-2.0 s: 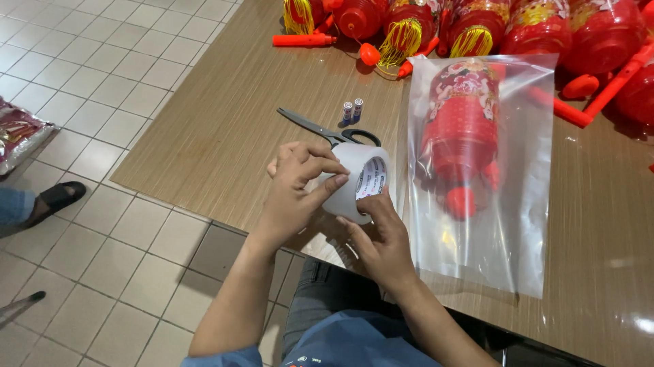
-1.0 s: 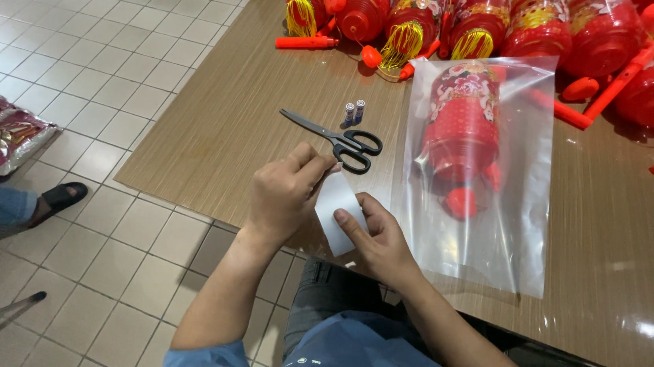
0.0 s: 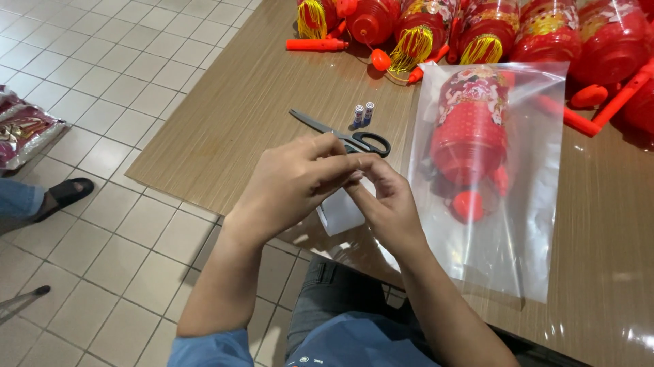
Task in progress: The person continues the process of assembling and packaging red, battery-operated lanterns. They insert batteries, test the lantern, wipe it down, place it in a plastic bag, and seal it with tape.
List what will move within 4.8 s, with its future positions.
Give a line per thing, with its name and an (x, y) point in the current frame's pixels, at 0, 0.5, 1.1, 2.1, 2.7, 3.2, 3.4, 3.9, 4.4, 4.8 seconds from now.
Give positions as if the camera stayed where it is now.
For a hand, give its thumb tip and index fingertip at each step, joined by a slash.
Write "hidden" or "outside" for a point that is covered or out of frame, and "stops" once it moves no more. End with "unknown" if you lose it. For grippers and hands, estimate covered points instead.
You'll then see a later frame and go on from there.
roll of clear tape: (340, 209) (335, 205) (336, 212) (317, 206) (306, 205) (306, 201) (306, 199) (310, 202) stops
black-handled scissors: (342, 137) (342, 137) (342, 137) (341, 140) (359, 179) (456, 165) (428, 173) (404, 164) (382, 164) (378, 167)
left hand: (358, 172)/(348, 173) (341, 193)/(301, 141) (326, 177)/(317, 147) (295, 154)/(308, 152) (288, 152)/(302, 153) (286, 159)/(296, 154) (284, 160)/(295, 155) (288, 158)/(297, 145) (288, 155)/(300, 151) (290, 156)/(301, 156)
right hand: (345, 176)/(338, 165) (341, 162)/(331, 163) (343, 160)/(333, 161) (360, 161)/(362, 142) (378, 203)/(381, 193) (477, 218)/(497, 173) (455, 202)/(470, 184) (431, 194)/(437, 170) (414, 189)/(410, 167) (414, 186)/(414, 172)

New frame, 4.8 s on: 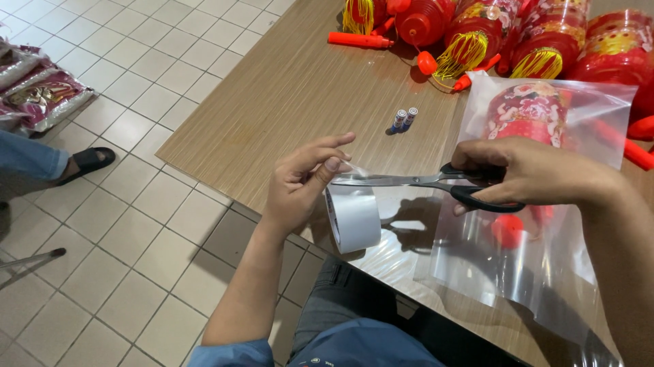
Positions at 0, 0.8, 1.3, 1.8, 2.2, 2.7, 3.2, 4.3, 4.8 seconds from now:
roll of clear tape: (354, 216) (354, 217) (353, 209) (354, 210) (361, 200) (360, 198) (369, 209) (394, 190) (358, 181)
black-handled scissors: (424, 181) (429, 182) (444, 184) (422, 164) (384, 157) (384, 161) (393, 166) stops
strip of clear tape: hidden (349, 167) (356, 132) (337, 124) (339, 125) (347, 135) (368, 159) (322, 135) (248, 129)
left hand: (338, 162)/(350, 163) (350, 206)/(350, 156) (347, 178)/(346, 130) (348, 182)/(326, 124) (357, 177)/(326, 114) (360, 184)/(334, 126) (370, 195)/(353, 153) (383, 193)/(323, 145) (297, 176)/(244, 139)
right hand: (460, 207)/(462, 191) (467, 199)/(465, 201) (479, 208)/(497, 197) (435, 183)/(449, 177) (396, 182)/(397, 166) (396, 192)/(399, 192) (362, 232)/(356, 207) (369, 224)/(384, 201) (326, 216)/(348, 183)

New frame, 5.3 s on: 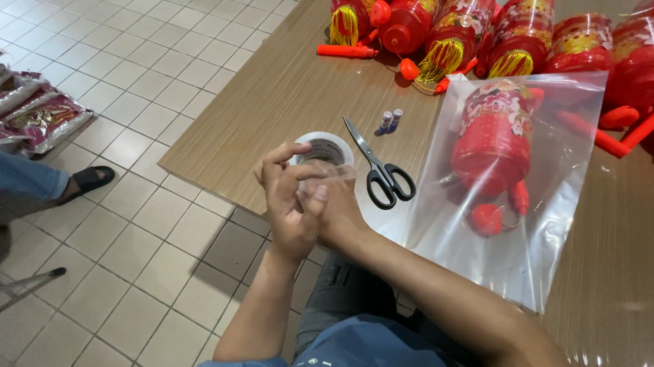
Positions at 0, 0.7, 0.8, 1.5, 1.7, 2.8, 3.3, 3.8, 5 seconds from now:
red lantern in clear plastic bag: (495, 161) (495, 161) (495, 161) (495, 161) (495, 161) (495, 164) (520, 148) (548, 88) (601, 42)
strip of clear tape: (329, 174) (455, 204) (477, 207) (530, 191) (555, 189) (598, 227) outside hidden hidden
left hand: (325, 187)/(326, 178) (447, 211)/(443, 202) (467, 214)/(462, 205) (530, 228)/(529, 191) (533, 234)/(544, 174) (432, 208)/(454, 208) (466, 157)/(473, 149) outside outside
right hand: (283, 195)/(296, 191) (523, 191)/(467, 189) (531, 204)/(476, 194) (539, 208)/(528, 200) (561, 205)/(559, 204) (550, 259)/(551, 228) (639, 213)/outside outside outside

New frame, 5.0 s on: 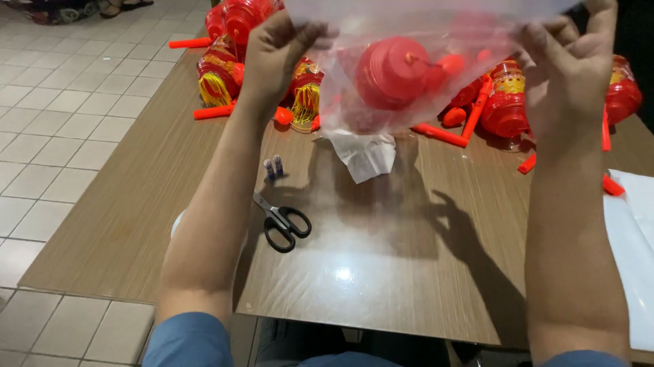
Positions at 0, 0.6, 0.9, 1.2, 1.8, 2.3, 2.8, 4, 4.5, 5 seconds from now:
red lantern in clear plastic bag: (399, 73) (383, 190) (382, 192) (381, 189) (378, 186) (377, 181) (374, 181) (376, 176) (370, 172) (371, 173)
strip of clear tape: hidden (480, 209) (467, 229) (466, 220) (494, 216) (484, 194) (484, 174) (454, 165) (399, 168) (394, 174)
left hand: (318, 30)/(324, 27) (303, 240)/(321, 230) (312, 247)/(315, 244) (305, 240)/(307, 243) (313, 244)/(308, 241) (318, 224)/(325, 227) (310, 194)/(306, 211) (399, 226)/(388, 188) (394, 218)/(381, 187) (388, 212)/(374, 190)
right hand: (530, 27)/outside (470, 251)/(482, 210) (456, 275)/(473, 228) (458, 268)/(469, 223) (462, 266)/(498, 217) (461, 243)/(482, 201) (452, 213)/(475, 181) (435, 190)/(450, 167) (399, 175)/(397, 175) (396, 178)/(399, 185)

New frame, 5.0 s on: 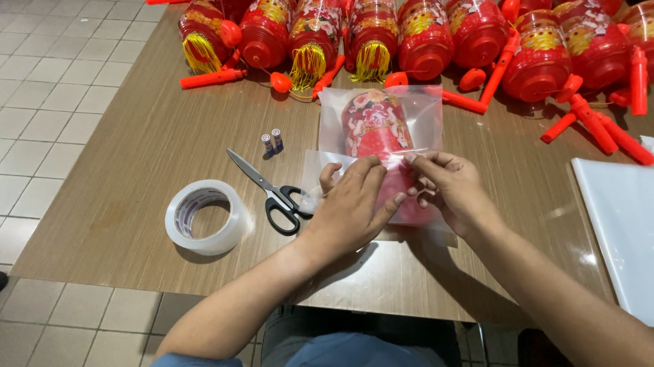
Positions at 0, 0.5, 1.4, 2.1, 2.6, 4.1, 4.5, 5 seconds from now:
red lantern in clear plastic bag: (380, 153) (379, 154) (377, 154) (380, 156) (379, 154) (382, 156) (383, 159) (426, 130)
left hand: (401, 200)/(384, 173) (402, 202)/(384, 174) (406, 199)/(389, 163) (404, 199)/(388, 165) (391, 204)/(384, 164) (369, 169)/(340, 132) (326, 214)/(335, 193) (381, 117)/(384, 110)
right hand: (409, 158)/(411, 165) (405, 153)/(409, 166) (406, 148)/(408, 164) (431, 119)/(415, 171) (395, 194)/(392, 164) (439, 176)/(439, 144) (440, 231)/(487, 160) (473, 192)/(491, 167)

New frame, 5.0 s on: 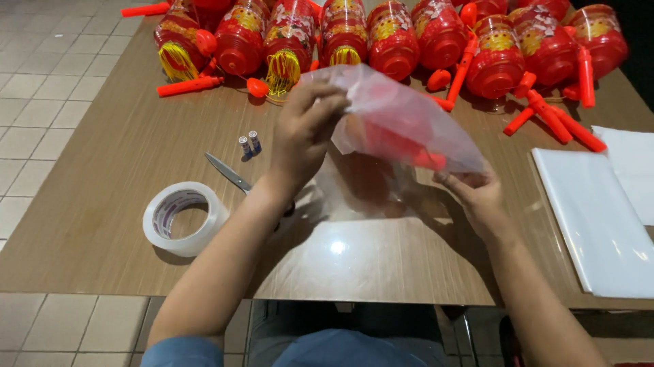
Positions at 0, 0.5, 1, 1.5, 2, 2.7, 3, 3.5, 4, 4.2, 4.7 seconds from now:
red lantern in clear plastic bag: (391, 122) (435, 136) (434, 142) (421, 152) (403, 154) (441, 158) (524, 168) outside outside outside outside
left hand: (346, 110)/(348, 103) outside (394, 18)/(402, 22) (372, 30)/(375, 39) (327, 49)/(329, 56) (324, 62)/(326, 63) (372, 176)/(374, 169) (363, 225)/(367, 209) (378, 227)/(383, 209) (383, 223)/(390, 206) (394, 226)/(402, 211)
right hand: (439, 180)/(455, 157) (452, 133)/(376, 149) (464, 176)/(472, 142) (515, 126)/(492, 108) (508, 103)/(496, 96) (575, 90)/(560, 99) outside outside unknown

